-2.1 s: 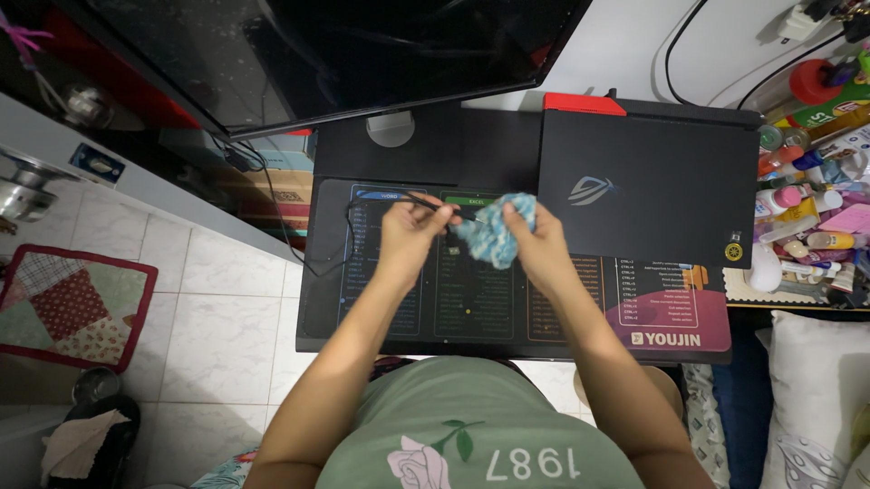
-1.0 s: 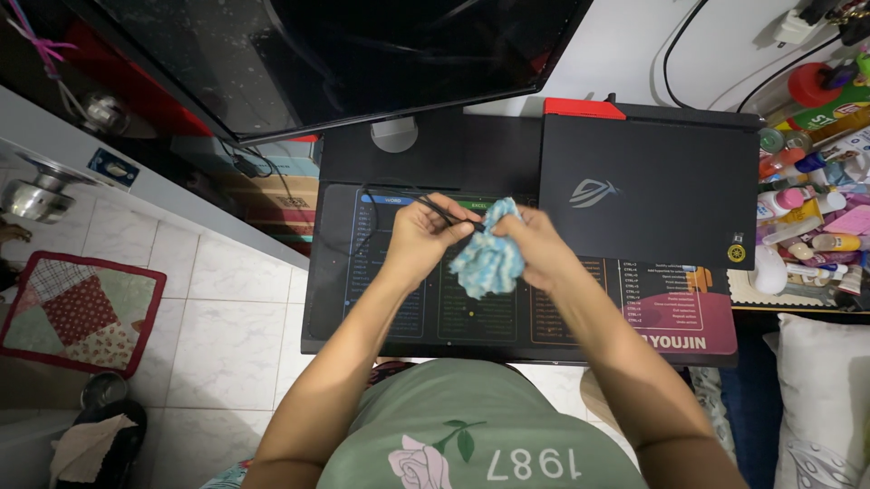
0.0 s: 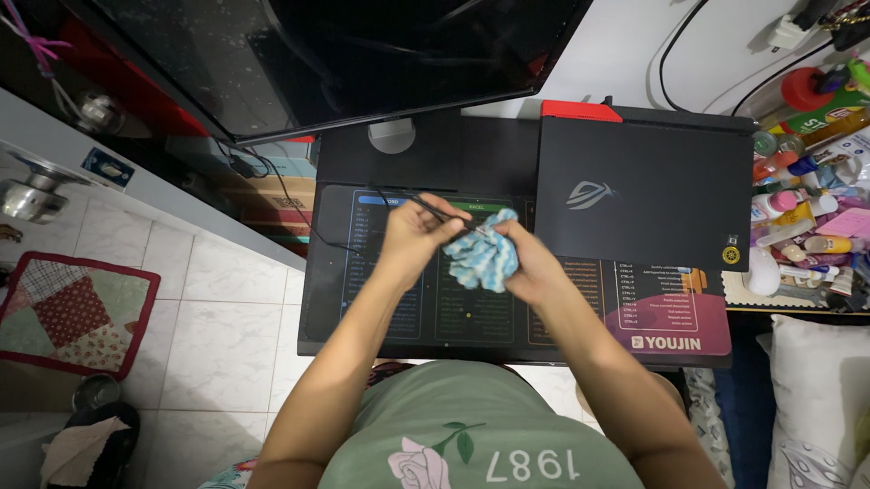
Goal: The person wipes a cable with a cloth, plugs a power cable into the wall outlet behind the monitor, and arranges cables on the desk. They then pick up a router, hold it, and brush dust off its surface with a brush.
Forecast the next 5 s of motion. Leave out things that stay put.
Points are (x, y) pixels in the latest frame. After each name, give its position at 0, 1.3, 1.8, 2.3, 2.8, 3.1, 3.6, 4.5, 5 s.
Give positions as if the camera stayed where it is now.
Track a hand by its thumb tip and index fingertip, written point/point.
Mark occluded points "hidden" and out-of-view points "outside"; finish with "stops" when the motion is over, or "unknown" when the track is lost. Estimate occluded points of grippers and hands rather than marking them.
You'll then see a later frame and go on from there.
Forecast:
blue and white zigzag cloth: (483, 254) (461, 244) (463, 254) (446, 288) stops
thin black USB cable: (408, 194) (392, 194) (390, 202) (439, 215) (481, 218) (471, 198) (442, 199) (479, 248) (482, 201)
left hand: (460, 223)/(452, 211) (443, 196)/(434, 189) (437, 201)/(429, 196) (466, 216)/(467, 212) (451, 237)/(445, 221) (392, 205)/(382, 196) (254, 174)/(251, 170) (359, 174)/(360, 175) (359, 160)/(362, 160)
right hand: (496, 227)/(484, 228) (460, 234)/(461, 225) (465, 233)/(470, 237) (473, 237)/(478, 210) (532, 205)/(534, 185) (569, 193)/(571, 183) (536, 182)/(539, 174) (617, 161)/(620, 165) (725, 200)/(711, 219)

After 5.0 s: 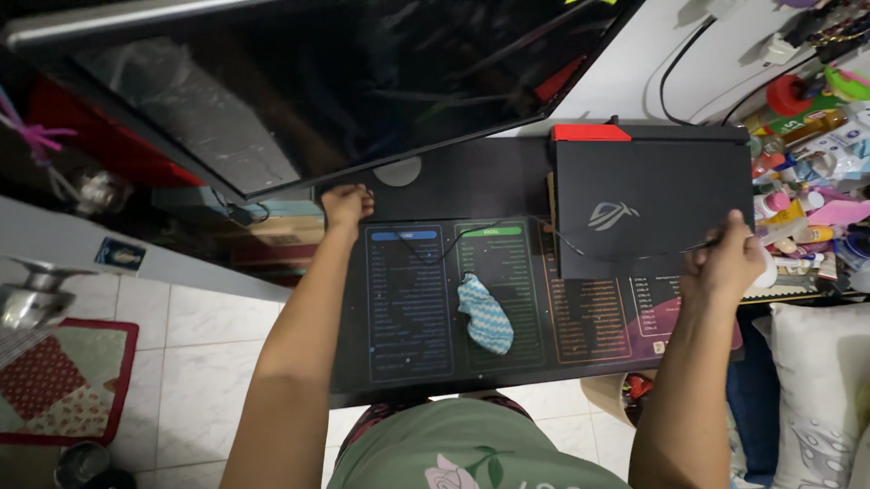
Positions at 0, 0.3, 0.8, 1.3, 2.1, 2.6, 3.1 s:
thin black USB cable: (496, 224) (496, 225) (502, 263) (326, 315) (497, 242) (416, 189) (390, 194)
left hand: (361, 189)/(364, 188) (366, 194)/(369, 194) (293, 209)/(299, 209) (150, 199)/(149, 194) (500, 293)/(501, 283) (490, 304)/(481, 306) (420, 229)/(438, 218)
right hand: (736, 211)/(724, 230) (719, 200)/(706, 218) (594, 174)/(595, 193) (529, 172)/(530, 190) (523, 175)/(500, 186) (477, 296)/(460, 272) (484, 263)/(490, 264)

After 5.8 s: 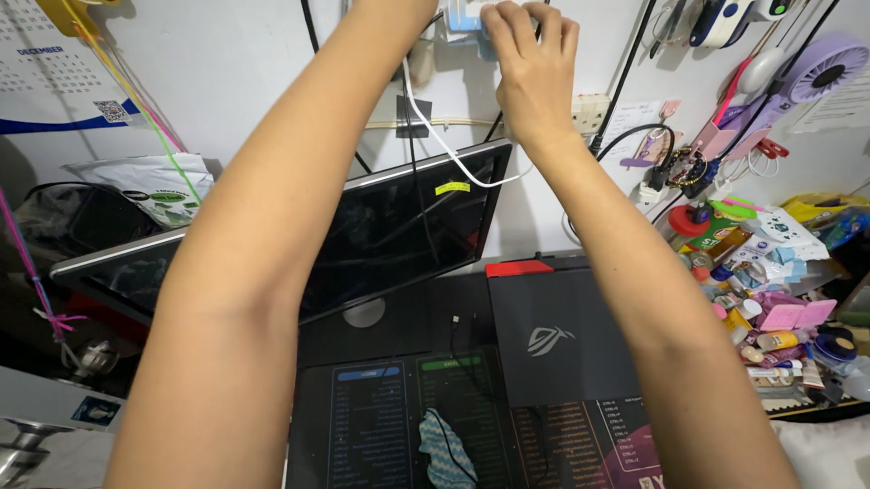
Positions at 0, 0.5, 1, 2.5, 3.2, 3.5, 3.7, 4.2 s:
thin black USB cable: hidden hidden (420, 256) (500, 225) (496, 216) (499, 219) (496, 212) (476, 294)
right hand: (520, 55)/(493, 11) (519, 61)/(491, 18) (519, 120)/(525, 103) (501, 174)/(501, 167) (493, 227)/(492, 217) (494, 230)/(492, 229) (496, 226)/(494, 229) (475, 235)/(469, 232)

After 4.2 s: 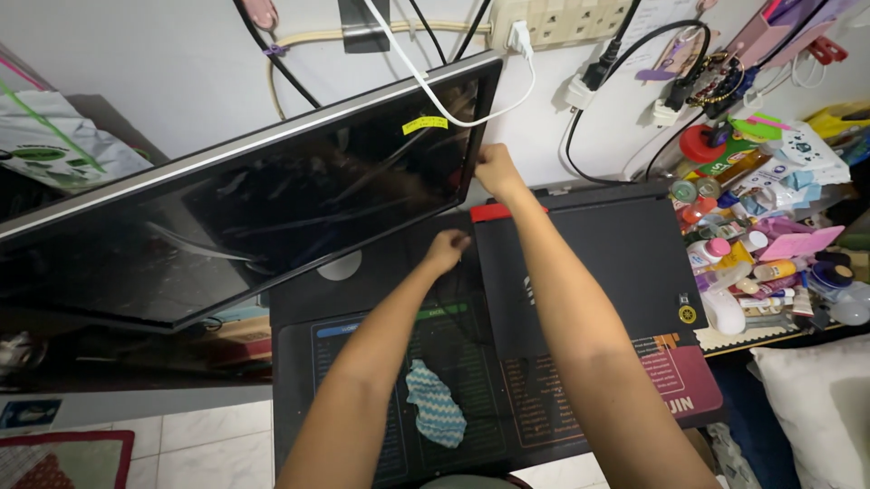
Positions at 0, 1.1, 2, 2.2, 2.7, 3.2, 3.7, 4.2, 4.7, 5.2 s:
thin black USB cable: (469, 234) (442, 293) (482, 178) (528, 146) (527, 127) (333, 185) (281, 190) (257, 184) (297, 275) (217, 17)
left hand: (465, 238)/(463, 237) (405, 264)/(405, 256) (486, 194)/(463, 164) (537, 167)/(533, 144) (533, 160)/(526, 133) (316, 233)/(322, 222) (278, 238)/(269, 211) (267, 242)/(268, 221) (224, 223)/(237, 191) (201, 91)/(225, 79)
right hand: (469, 168)/(462, 165) (458, 274)/(455, 284) (441, 373)/(432, 362) (441, 370)/(432, 357) (450, 354)/(444, 345) (413, 337)/(428, 330) (320, 180)/(308, 155) (276, 141)/(269, 110) (275, 205)/(272, 181) (408, 158)/(399, 156)

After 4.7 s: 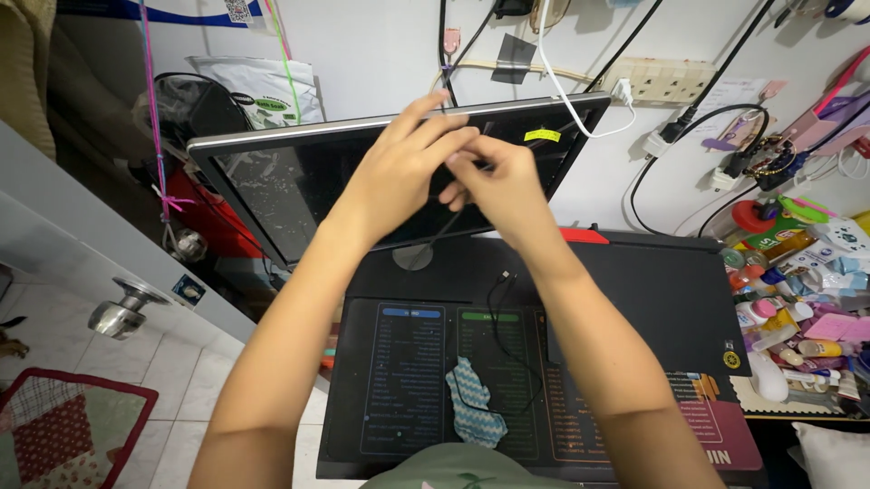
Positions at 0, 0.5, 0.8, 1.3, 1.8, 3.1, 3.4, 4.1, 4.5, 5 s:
thin black USB cable: (455, 211) (475, 33) (472, 52) (445, 73) (483, 34) (495, 50) (502, 52) (498, 64) (500, 66) (499, 73)
left hand: (432, 158)/(457, 134) (455, 71)/(461, 70) outside/(450, 26) outside/(420, 11) (466, 32)/(483, 61) (480, 32)/(481, 66) (488, 33)/(491, 71) (489, 37)/(479, 76) (487, 39)/(483, 80) (489, 49)/(473, 88)
right hand: (451, 160)/(446, 147) (557, 141)/(543, 143) (517, 64)/(518, 51) (497, 158)/(488, 138) (490, 47)/(504, 34) (486, 69)/(499, 60) (503, 43)/(507, 10) (512, 37)/(497, 26) (511, 30)/(498, 31) (513, 56)/(505, 34)

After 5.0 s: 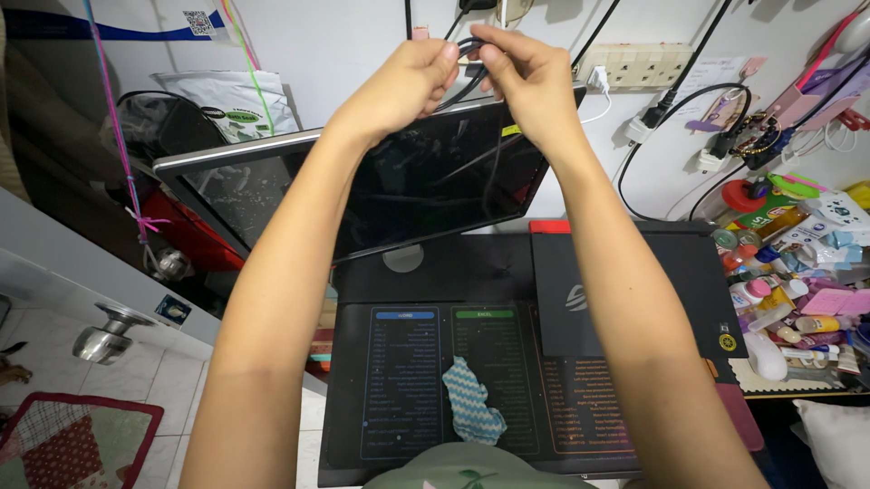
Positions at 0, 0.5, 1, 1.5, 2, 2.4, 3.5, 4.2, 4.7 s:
thin black USB cable: (470, 68) (492, 91) (532, 141) (536, 172) (596, 146) (607, 105) (549, 145) (532, 191) (527, 203)
left hand: (457, 44)/(444, 85) (476, 87)/(462, 112) (522, 146)/(516, 142) (514, 154)/(508, 135) (502, 121)/(537, 81) (494, 92)/(521, 52) (494, 85)/(490, 58) (487, 80)/(471, 48) (488, 82)/(476, 44)
right hand: (482, 49)/(474, 27) (502, 91)/(492, 73) (534, 152)/(535, 142) (559, 183)/(550, 184) (604, 159)/(607, 150) (620, 127)/(620, 118) (540, 150)/(535, 147) (535, 191)/(534, 190) (526, 201)/(523, 196)

